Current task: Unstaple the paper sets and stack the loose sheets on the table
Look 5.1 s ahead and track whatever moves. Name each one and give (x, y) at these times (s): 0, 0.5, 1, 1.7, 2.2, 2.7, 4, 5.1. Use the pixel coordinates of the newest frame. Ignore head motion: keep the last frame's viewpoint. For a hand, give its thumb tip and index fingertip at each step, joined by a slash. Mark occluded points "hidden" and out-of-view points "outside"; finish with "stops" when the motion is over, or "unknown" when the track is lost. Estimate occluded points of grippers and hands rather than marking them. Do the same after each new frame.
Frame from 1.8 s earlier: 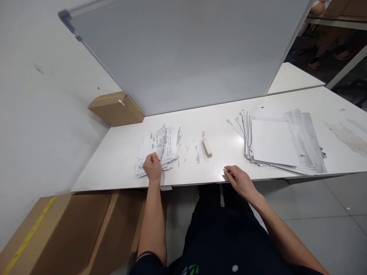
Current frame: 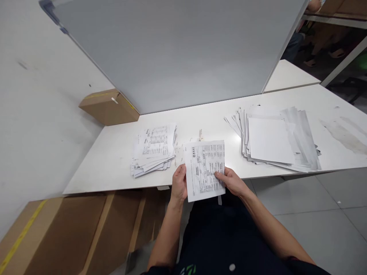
printed paper set: (205, 170) (204, 173) (203, 170) (207, 161) (205, 167) (202, 164) (203, 160) (206, 165)
left hand: (185, 166)/(190, 165) (192, 171)/(184, 160) (194, 172)/(195, 171) (175, 168)/(175, 162) (187, 170)/(189, 167) (190, 170)/(192, 163) (186, 163)/(189, 169) (194, 171)/(197, 169)
right hand: (216, 172)/(209, 166) (214, 174)/(208, 168) (214, 174)/(209, 168) (246, 154)/(242, 157) (223, 155)/(226, 163) (220, 163)/(221, 154) (219, 161)/(216, 158) (231, 161)/(228, 166)

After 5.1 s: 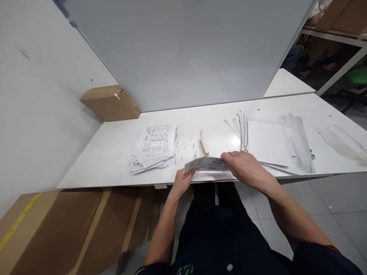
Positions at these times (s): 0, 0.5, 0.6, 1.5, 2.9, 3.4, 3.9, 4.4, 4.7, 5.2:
printed paper set: (208, 163) (224, 177) (227, 179) (230, 170) (234, 167) (270, 143) stops
printed paper set with small-table sheet: (155, 141) (155, 141) (155, 141) (155, 141) (155, 141) (155, 141) (155, 139) (181, 146) (208, 164) (211, 168)
left hand: (194, 170)/(197, 168) (199, 163)/(199, 167) (199, 161)/(199, 165) (199, 158)/(205, 149) (197, 160)/(205, 149) (183, 158)/(183, 152) (159, 151)/(160, 149) (188, 176)/(192, 171) (195, 178)/(195, 173) (191, 160)/(200, 160)
right hand: (232, 161)/(228, 165) (235, 172)/(239, 178) (240, 173)/(241, 179) (240, 167)/(240, 172) (246, 165)/(246, 169) (290, 144)/(294, 148) (226, 169)/(222, 164) (205, 165)/(200, 161) (212, 165)/(209, 163) (217, 170)/(211, 164)

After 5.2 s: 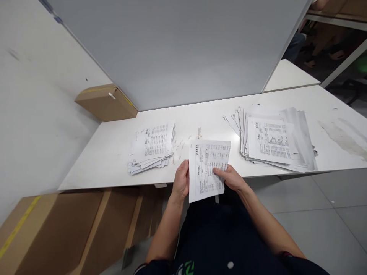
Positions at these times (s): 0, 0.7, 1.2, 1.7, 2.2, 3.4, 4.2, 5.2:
printed paper set with small-table sheet: (208, 168) (208, 169) (208, 168) (201, 164) (205, 168) (204, 165) (206, 167) (202, 152)
left hand: (188, 160)/(197, 160) (197, 165)/(192, 157) (197, 166)/(196, 166) (181, 161)/(181, 157) (185, 163)/(188, 159) (185, 161)/(188, 160) (196, 167)/(192, 167) (190, 156)/(174, 144)
right hand: (215, 169)/(209, 163) (214, 170)/(208, 164) (214, 170)/(208, 165) (224, 159)/(219, 158) (217, 158)/(214, 156) (217, 157)/(215, 158) (219, 155)/(218, 155) (217, 154)/(213, 147)

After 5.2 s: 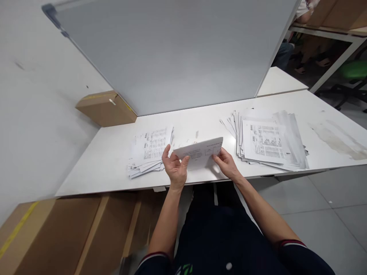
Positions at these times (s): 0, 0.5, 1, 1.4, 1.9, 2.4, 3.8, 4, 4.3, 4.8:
printed paper set with small-table sheet: (199, 153) (199, 153) (203, 160) (202, 161) (242, 151) (225, 176) (252, 145) (256, 143) (263, 139) (263, 141)
left hand: (188, 157)/(172, 146) (183, 157)/(184, 158) (194, 167)/(192, 157) (193, 167)/(194, 165) (199, 152)/(204, 142) (194, 150)/(203, 146) (190, 159)/(197, 151) (184, 159)/(187, 153) (168, 159)/(160, 153) (162, 157)/(160, 154)
right hand: (214, 155)/(210, 149) (212, 155)/(209, 149) (225, 154)/(218, 158) (224, 156)/(216, 159) (257, 149)/(258, 153) (237, 171)/(232, 166) (261, 148)/(261, 144) unknown

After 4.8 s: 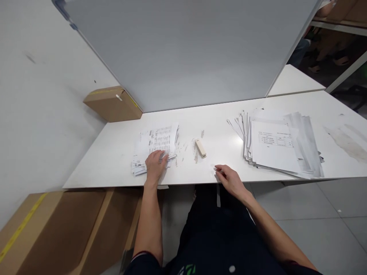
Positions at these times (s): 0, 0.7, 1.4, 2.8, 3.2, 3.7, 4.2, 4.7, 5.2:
printed paper set with blank sheet: (157, 141) (170, 144) (198, 158) (189, 168) (203, 168) (205, 155) (203, 155) (208, 164) (210, 170)
left hand: (166, 155)/(165, 152) (165, 154)/(164, 155) (199, 180)/(198, 180) (160, 179)/(163, 172) (189, 170)/(190, 171) (190, 166)/(180, 159) (188, 161)/(187, 166) (193, 168)/(183, 154) (198, 173)/(201, 169)
right hand: (218, 172)/(214, 167) (219, 171)/(215, 169) (203, 163)/(197, 163) (217, 164)/(213, 164) (218, 165)/(209, 163) (220, 161)/(215, 155) (217, 161)/(213, 153) (236, 162)/(227, 164) (239, 166)/(230, 170)

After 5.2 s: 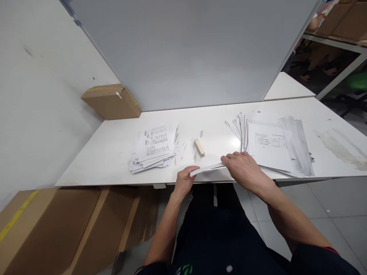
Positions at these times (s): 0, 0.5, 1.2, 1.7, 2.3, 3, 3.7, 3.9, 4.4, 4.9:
printed paper set with blank sheet: (209, 168) (220, 161) (226, 169) (226, 169) (268, 144) stops
printed paper set: (154, 141) (154, 141) (154, 141) (154, 141) (154, 141) (154, 141) (196, 155) (209, 164) (216, 159) (206, 160)
left hand: (197, 172)/(200, 168) (188, 159)/(189, 158) (194, 159)/(200, 149) (194, 161)/(201, 151) (182, 158)/(183, 153) (164, 154)/(163, 151) (203, 179)/(207, 175) (210, 184)/(211, 177) (193, 163)/(179, 150) (196, 165)/(198, 161)
right hand: (237, 164)/(228, 168) (234, 160)/(232, 163) (234, 168)/(232, 168) (234, 168)/(232, 168) (281, 145)/(289, 145) (221, 168)/(218, 167) (219, 160)/(211, 159) (220, 165)/(217, 169) (237, 161)/(228, 164) (232, 159)/(223, 161)

